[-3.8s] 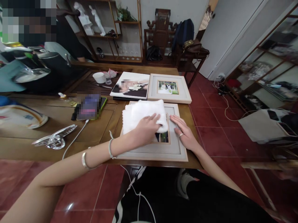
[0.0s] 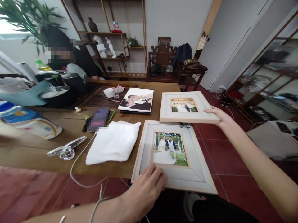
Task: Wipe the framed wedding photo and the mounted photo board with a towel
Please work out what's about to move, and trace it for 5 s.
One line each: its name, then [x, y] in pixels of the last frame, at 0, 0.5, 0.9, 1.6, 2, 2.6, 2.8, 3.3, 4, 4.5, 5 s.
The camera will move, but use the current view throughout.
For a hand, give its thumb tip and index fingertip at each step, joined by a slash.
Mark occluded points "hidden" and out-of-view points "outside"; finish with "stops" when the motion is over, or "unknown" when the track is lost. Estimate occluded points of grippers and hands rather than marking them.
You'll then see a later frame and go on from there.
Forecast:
white towel: [114, 142] [114, 142] [114, 142] [114, 136] [112, 131] [103, 109] [104, 97] [132, 131] [134, 122] stops
framed wedding photo with golden background: [184, 106] [173, 103] [170, 101] stops
framed wedding photo with green garden: [170, 149] [163, 144] [162, 141] [162, 141] [162, 141] [162, 141] [162, 141] [162, 141] [160, 141] [155, 142] [155, 141]
left hand: [161, 184]/[166, 184] [153, 177]/[160, 171] [151, 173]/[158, 165] [123, 150]/[124, 145] [120, 136]/[123, 137] [106, 106]/[95, 100] [116, 119]/[115, 108] [140, 140]/[137, 149] [140, 133]/[144, 135] stops
right hand: [204, 111]/[202, 105] [186, 107]/[187, 103] [184, 104]/[184, 100] [184, 130]/[188, 124] [184, 132]/[189, 125] [184, 132]/[189, 124] [184, 132]/[189, 125] [180, 138]/[184, 124] [181, 138]/[177, 127] [178, 140]/[171, 131] [178, 141]/[171, 130]

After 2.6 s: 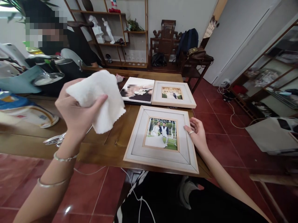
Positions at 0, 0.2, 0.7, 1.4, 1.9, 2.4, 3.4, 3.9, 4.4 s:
white towel: [99, 98] [99, 84] [130, 123] [134, 114] [130, 114] [132, 112] [135, 112] [126, 155] [136, 108]
framed wedding photo with green garden: [162, 134] [162, 134] [162, 134] [160, 133] [155, 134] stops
left hand: [102, 94]/[89, 86] [113, 109]/[113, 97] [140, 132]/[136, 140] [140, 125]/[143, 127] [140, 125]/[141, 125] [138, 125]/[142, 125] [136, 126]/[144, 124] [129, 181]/[143, 173] [142, 121]/[147, 118]
right hand: [185, 125]/[191, 118] [185, 125]/[191, 118] [181, 131]/[185, 117] [182, 131]/[179, 119] [178, 133]/[172, 123] stops

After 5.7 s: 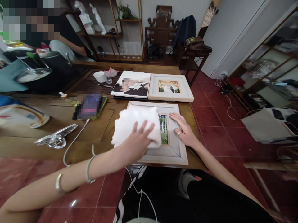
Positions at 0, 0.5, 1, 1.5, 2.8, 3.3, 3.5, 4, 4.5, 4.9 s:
white towel: [137, 127] [144, 126] [149, 120] [152, 121] [125, 139] [153, 104] [161, 106] [129, 106] [118, 144] [126, 123]
left hand: [146, 149]/[152, 142] [152, 146]/[160, 140] [154, 138]/[160, 135] [164, 139]/[169, 132] [135, 158]/[140, 154] [154, 116]/[165, 114] [161, 114]/[170, 116] [130, 117]/[139, 118] [122, 167]/[134, 160] [132, 139]/[139, 136]

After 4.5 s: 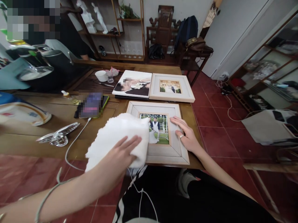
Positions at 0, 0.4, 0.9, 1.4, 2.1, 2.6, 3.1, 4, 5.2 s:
white towel: [120, 143] [128, 123] [128, 119] [130, 132] [130, 124] [131, 148] [137, 104] [138, 124] [154, 121]
left hand: [123, 165]/[136, 160] [133, 138]/[141, 135] [133, 134]/[140, 132] [134, 157]/[143, 155] [133, 137]/[141, 132] [136, 171]/[145, 165] [148, 118]/[151, 113] [151, 140]/[155, 132] [168, 135]/[170, 128]

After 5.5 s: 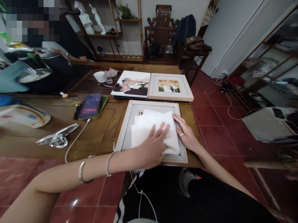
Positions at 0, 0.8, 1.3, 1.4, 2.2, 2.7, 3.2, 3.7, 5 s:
white towel: [155, 132] [128, 121] [161, 109] [161, 109] [151, 130] [146, 116] [132, 108] [113, 143] [122, 125]
left hand: [165, 154]/[167, 149] [141, 134]/[142, 127] [170, 116]/[172, 118] [168, 115]/[172, 119] [155, 149]/[160, 147] [152, 132]/[159, 129] [133, 120]/[143, 120] [112, 158]/[125, 159] [123, 139]/[132, 136]

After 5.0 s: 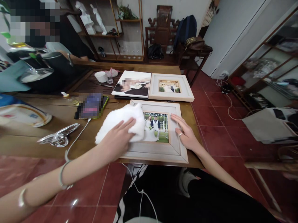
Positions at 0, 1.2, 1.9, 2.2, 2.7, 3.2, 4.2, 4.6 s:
white towel: [122, 125] [150, 136] [132, 117] [148, 110] [130, 112] [151, 124] [150, 109] [151, 106]
left hand: [124, 139]/[133, 136] [158, 157]/[161, 155] [140, 131]/[146, 126] [153, 117]/[158, 116] [136, 121]/[142, 123] [155, 141]/[164, 133] [150, 124]/[160, 121] [155, 119]/[158, 120]
right hand: [177, 128]/[170, 117] [177, 128]/[170, 117] [177, 128]/[170, 117] [176, 128]/[170, 117] [176, 127]/[167, 123] [176, 126]/[170, 117] [176, 129]/[167, 124] [176, 129]/[167, 125]

